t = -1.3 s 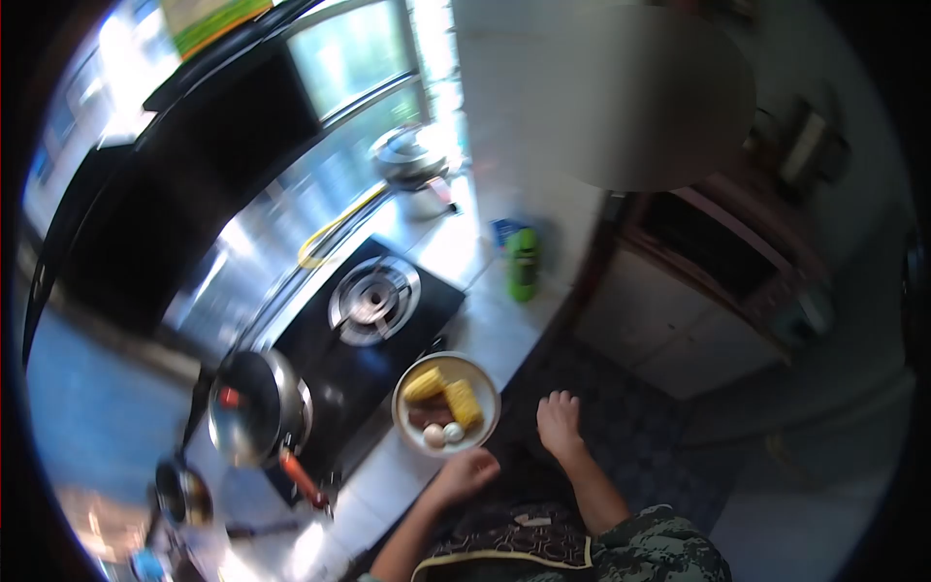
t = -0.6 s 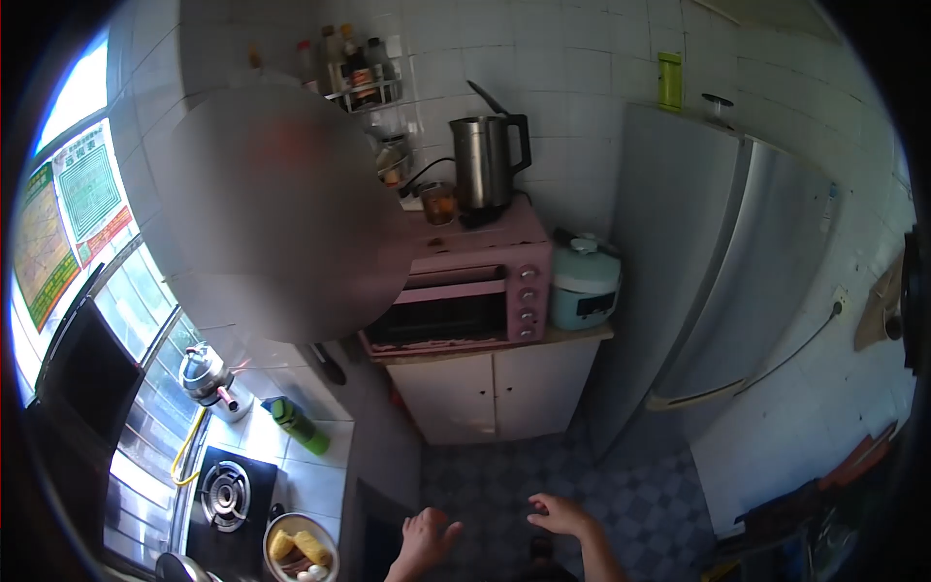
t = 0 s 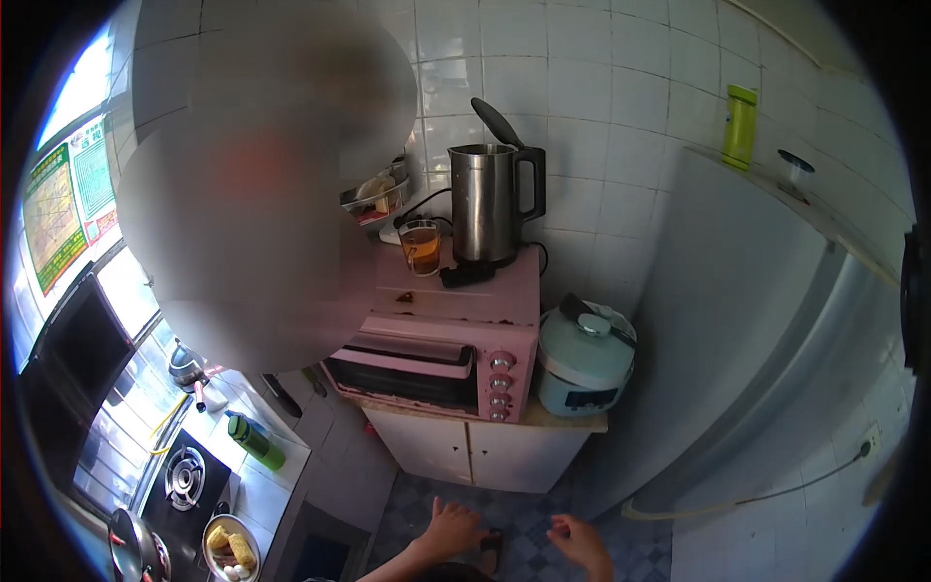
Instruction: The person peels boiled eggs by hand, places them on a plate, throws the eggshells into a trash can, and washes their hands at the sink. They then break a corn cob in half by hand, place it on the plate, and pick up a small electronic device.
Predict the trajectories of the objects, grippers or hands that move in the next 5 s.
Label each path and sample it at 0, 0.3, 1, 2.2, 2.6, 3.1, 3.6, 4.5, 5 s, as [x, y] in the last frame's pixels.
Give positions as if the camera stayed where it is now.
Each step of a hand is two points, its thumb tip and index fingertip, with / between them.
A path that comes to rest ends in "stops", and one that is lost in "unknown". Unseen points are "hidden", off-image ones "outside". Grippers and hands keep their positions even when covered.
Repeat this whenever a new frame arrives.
plate of corn, eggs and sausages: [230, 550] [230, 550] [230, 550] [230, 550] [230, 550] [230, 551] [240, 581] hidden hidden
left hand: [485, 534]/[475, 522] [521, 482]/[513, 469] [500, 469]/[491, 468] outside outside outside outside unknown
right hand: [548, 534]/[555, 519] [592, 473]/[595, 471] [579, 374]/[569, 377] outside [233, 571]/[236, 564] [259, 538]/[260, 538] [274, 566]/[272, 567] unknown

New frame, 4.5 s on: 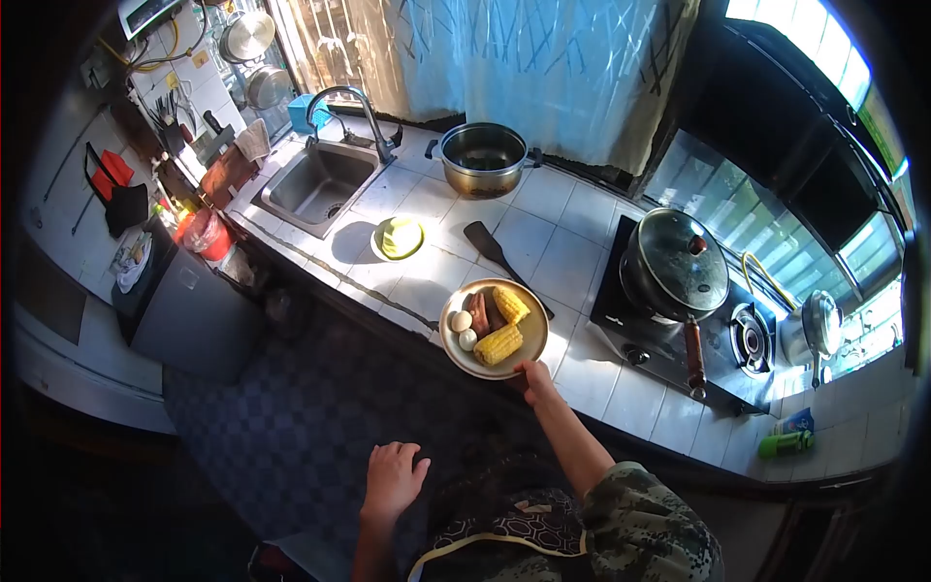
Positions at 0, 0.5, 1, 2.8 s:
plate of corn, eggs and sausages: [493, 329] [468, 289] [468, 280] hidden
left hand: [427, 463]/[417, 450] [392, 401]/[384, 392] [413, 346]/[409, 338] unknown
right hand: [516, 364]/[514, 363] [491, 329]/[490, 323] [539, 309]/[545, 299] unknown

